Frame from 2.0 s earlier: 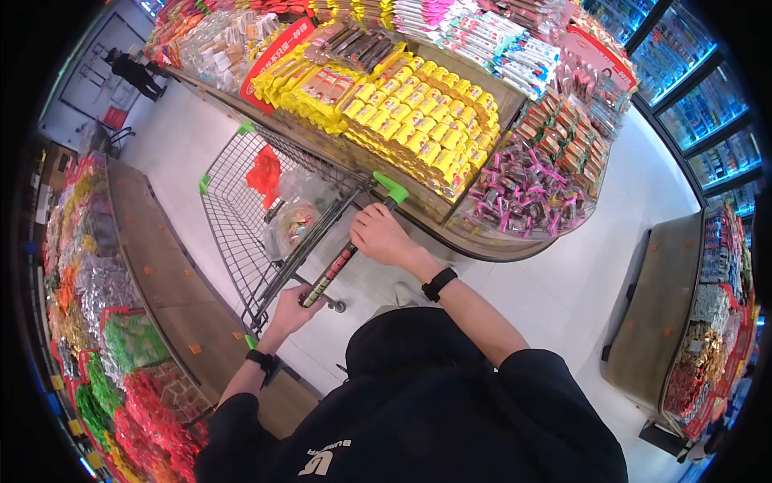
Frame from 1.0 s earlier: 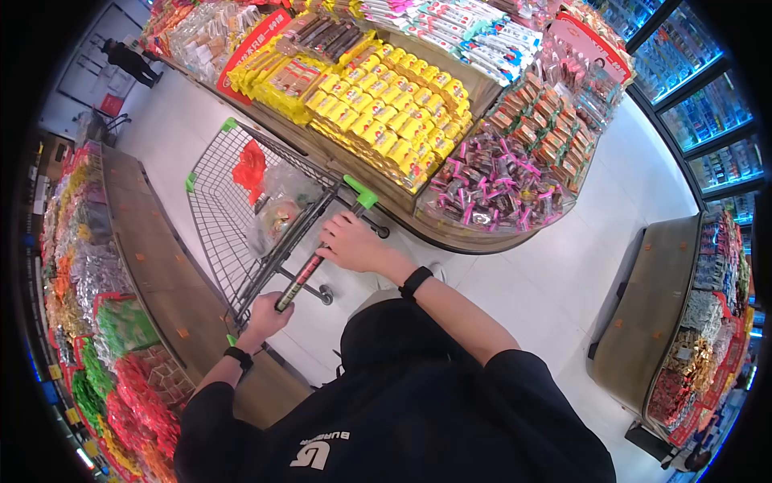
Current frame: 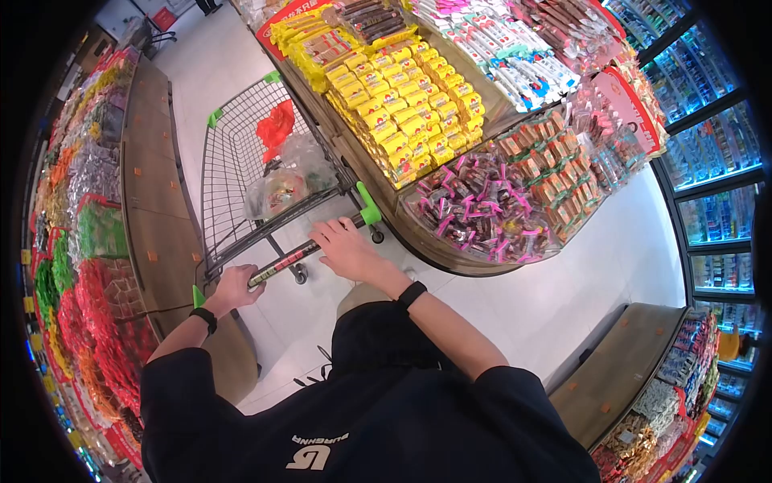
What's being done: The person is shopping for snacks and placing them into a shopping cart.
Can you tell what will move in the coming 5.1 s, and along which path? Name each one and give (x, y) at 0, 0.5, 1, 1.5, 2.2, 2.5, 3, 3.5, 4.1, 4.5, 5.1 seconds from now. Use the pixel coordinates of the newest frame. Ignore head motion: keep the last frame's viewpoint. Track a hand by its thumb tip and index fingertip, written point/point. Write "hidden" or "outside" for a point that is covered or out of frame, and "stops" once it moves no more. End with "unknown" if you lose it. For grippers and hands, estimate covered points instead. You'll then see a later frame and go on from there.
wire shopping cart with green trim: (273, 184) (270, 198) (255, 233) (264, 267) (267, 290) (271, 279) (269, 283) (274, 289) (298, 309) (320, 332) (370, 279)
clear and blue pack of hawthorn balls: hidden hidden hidden hidden hidden hidden (325, 270) (306, 288) (385, 344) (423, 334) (589, 296)
left hand: (262, 285)/(253, 280) (271, 297)/(255, 294) (284, 316)/(267, 315) (297, 332)/(288, 335) (327, 373)/(318, 368) (320, 373)/(310, 367) (320, 372)/(309, 369) (324, 372)/(315, 369) (368, 380)/(369, 367) (435, 358)/(423, 315) (426, 322)/(412, 329)
right hand: (322, 261)/(313, 236) (335, 260)/(324, 247) (349, 283)/(336, 273) (375, 313)/(363, 301) (315, 284)/(314, 276) (319, 264)/(317, 256) (332, 264)/(326, 255) (323, 290)/(320, 276) (420, 368)/(411, 367) (442, 362)/(449, 364) (600, 314)/(601, 290)

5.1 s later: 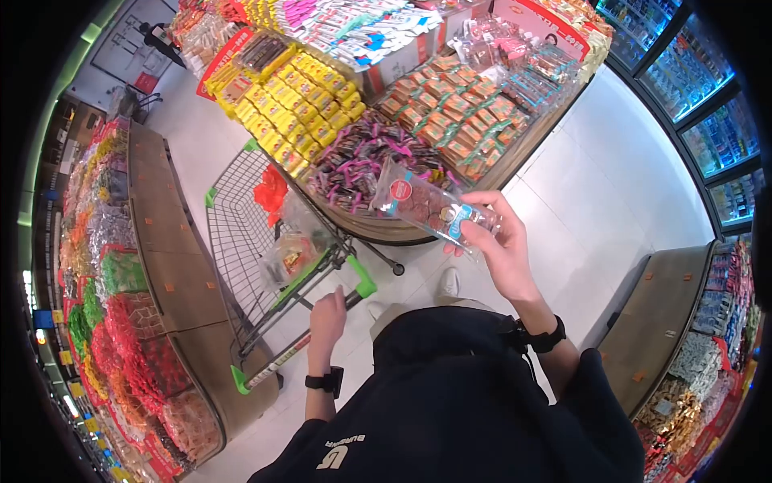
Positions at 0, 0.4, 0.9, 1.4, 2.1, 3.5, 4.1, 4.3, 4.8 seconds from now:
wire shopping cart with green trim: (277, 254) (288, 252) (322, 261) (322, 261) (322, 261) (300, 300) (318, 296) (323, 284) (355, 264)
clear and blue pack of hawthorn balls: (432, 209) (453, 182) (452, 203) (444, 205) (455, 215) (470, 282) (521, 289) (565, 268) (640, 210)
left hand: (342, 289)/(337, 299) (346, 285)/(345, 301) (386, 261)/(373, 239) (435, 216)/(433, 174) (449, 217)/(434, 199) (384, 343)/(380, 331) (385, 345)/(379, 332) (384, 345)/(381, 329) (397, 314)/(395, 316)
right hand: (461, 228)/(461, 199) (488, 222)/(472, 172) (485, 258)/(468, 187) (463, 291)/(458, 199) (483, 236)/(454, 246) (493, 269)/(437, 260) (548, 275)/(496, 267) (590, 248)/(541, 248) (653, 193)/(627, 202)

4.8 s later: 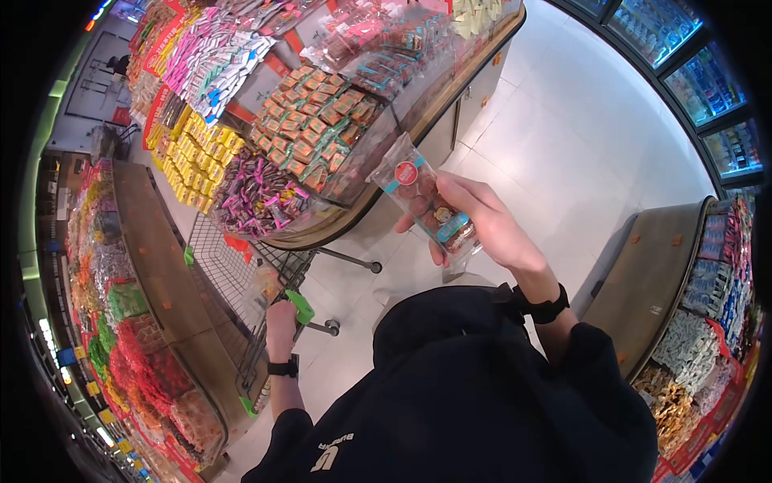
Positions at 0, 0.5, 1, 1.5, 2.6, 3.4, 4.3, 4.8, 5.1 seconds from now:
wire shopping cart with green trim: (251, 278) (258, 285) (262, 284) (264, 280) (235, 219) stops
clear and blue pack of hawthorn balls: (426, 203) (451, 186) (429, 147) (388, 111) (351, 72) (328, 66) stops
left hand: (291, 316)/(290, 317) (301, 319)/(304, 320) (327, 338)/(327, 328) (340, 343)/(339, 330) (326, 96)/(318, 93) (302, 87)/(303, 73) (299, 89)/(300, 73) (299, 87)/(298, 70) (297, 84)/(299, 71)
right hand: (445, 173)/(406, 196) (458, 167)/(438, 155) (431, 148)/(423, 127) (383, 103)/(384, 91) (367, 45)/(360, 55) (356, 32)/(344, 49) (361, 15)/(342, 42) stops

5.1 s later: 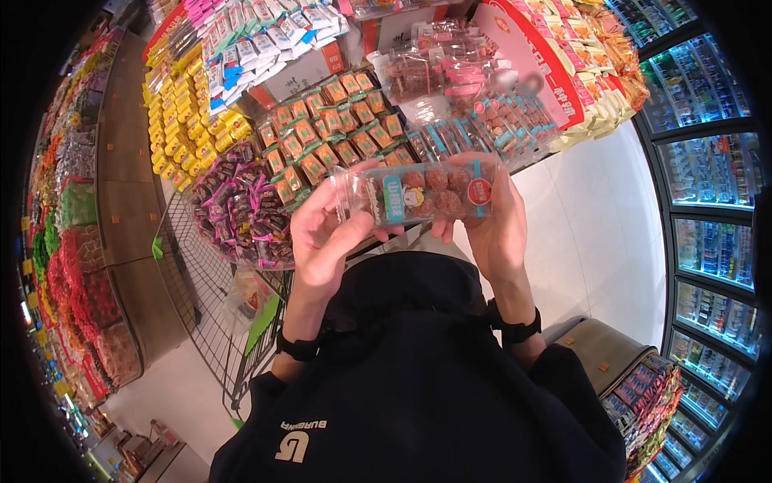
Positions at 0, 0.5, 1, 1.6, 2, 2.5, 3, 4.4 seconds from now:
clear and blue pack of hawthorn balls: (420, 193) (415, 193) (395, 198) (388, 203) (388, 201) (387, 198) (380, 195) (383, 203)
clear and blue pack of hawthorn balls: (495, 124) (495, 124) (495, 124) (496, 125) (506, 124) (508, 96) (501, 90) (530, 177)
left hand: (365, 215)/(370, 162) (361, 217)/(372, 165) (370, 195)/(369, 183) (366, 204)/(365, 191) (367, 199)/(364, 191) (366, 198)/(364, 186) (358, 195)/(359, 187) (358, 201)/(355, 188)
right hand: (508, 167)/(450, 158) (498, 166)/(447, 152) (458, 183)/(454, 166) (504, 149)/(522, 135) (511, 141)/(531, 129) (502, 148)/(529, 123) (494, 150)/(520, 111) (465, 167)/(501, 146)

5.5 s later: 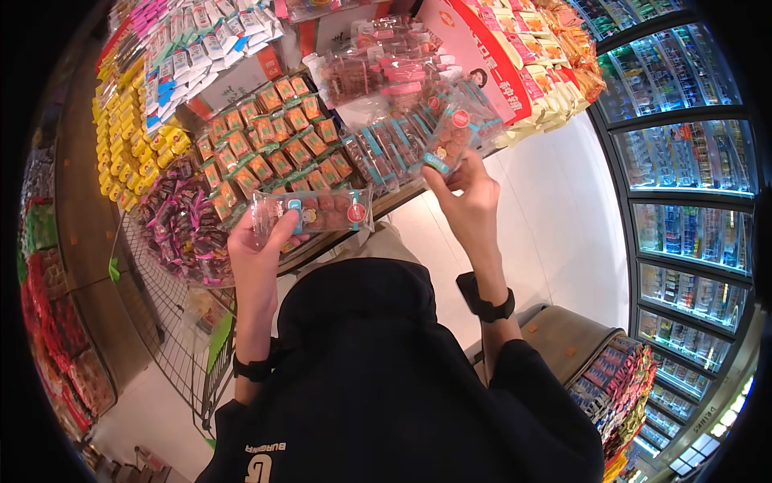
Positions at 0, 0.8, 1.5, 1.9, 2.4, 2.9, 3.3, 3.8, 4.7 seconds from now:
clear and blue pack of hawthorn balls: (314, 213) (323, 209) (323, 206) (320, 206) (318, 210) (316, 213) (316, 216) (317, 222) (299, 224)
clear and blue pack of hawthorn balls: (452, 135) (433, 125) stops
clear and blue pack of hawthorn balls: (474, 106) (474, 106) (469, 102) (468, 101) (477, 84) (440, 118) (445, 123) (442, 151) (435, 230)
right hand: (428, 170)/(447, 149) (445, 144)/(454, 142) (460, 126)/(474, 125) (455, 122)/(466, 119) (486, 101)/(493, 99) (450, 141)/(466, 97) (453, 156)/(477, 103) (459, 173)/(470, 115) (476, 237)/(438, 174)

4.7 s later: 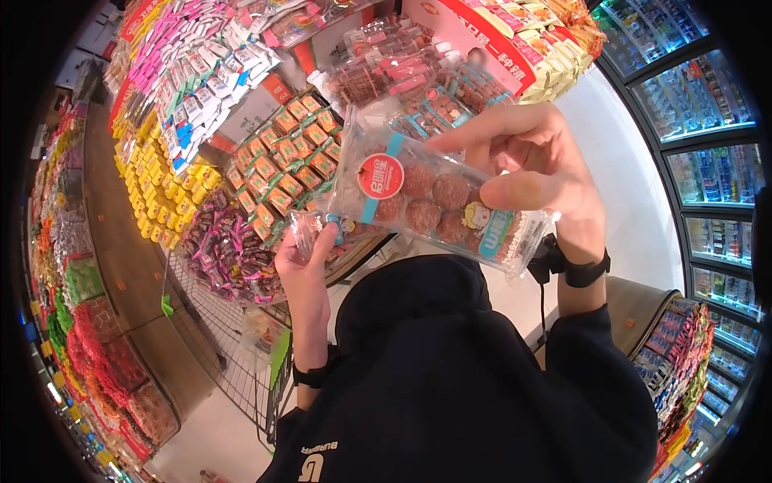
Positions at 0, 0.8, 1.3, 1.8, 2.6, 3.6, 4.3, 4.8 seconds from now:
clear and blue pack of hawthorn balls: (332, 228) (336, 221) (343, 218) (343, 218) (402, 161) (432, 117) (427, 107) (427, 116)
clear and blue pack of hawthorn balls: (437, 199) (423, 129) (431, 114) (432, 111) (499, 120) (466, 94) (460, 92) (474, 65)
left hand: (329, 228)/(323, 217) (326, 224)/(322, 214) (322, 223)/(321, 213) (319, 223)/(318, 213) (385, 164)/(376, 141) (453, 123)/(412, 106) (442, 114)/(390, 80) (441, 124)/(393, 88)
right hand: (481, 199)/(432, 147) (427, 152)/(424, 68) (403, 146)/(408, 96) (393, 148)/(409, 95) (503, 112)/(493, 105) (458, 84)/(462, 90) (455, 79)/(455, 86) (484, 55)/(477, 39)

